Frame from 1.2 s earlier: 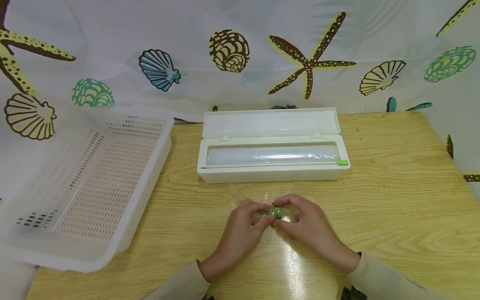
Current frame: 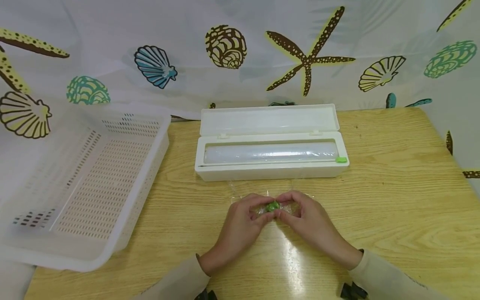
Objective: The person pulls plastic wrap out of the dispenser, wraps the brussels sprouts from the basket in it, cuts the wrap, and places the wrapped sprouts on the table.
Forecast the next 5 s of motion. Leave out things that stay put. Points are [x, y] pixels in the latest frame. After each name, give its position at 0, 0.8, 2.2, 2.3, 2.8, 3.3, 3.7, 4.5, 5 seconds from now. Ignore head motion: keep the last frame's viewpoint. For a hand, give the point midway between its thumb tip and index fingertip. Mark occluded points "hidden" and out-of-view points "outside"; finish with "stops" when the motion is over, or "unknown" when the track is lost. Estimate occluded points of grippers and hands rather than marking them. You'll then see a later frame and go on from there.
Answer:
left hand: [259, 203] [256, 201] [256, 201] [255, 201] [245, 206] [234, 218] [242, 221] [254, 224] [245, 209]
right hand: [259, 201] [255, 205] [260, 198] [263, 199] [269, 201] [270, 199] [260, 201] [255, 210] [256, 210]

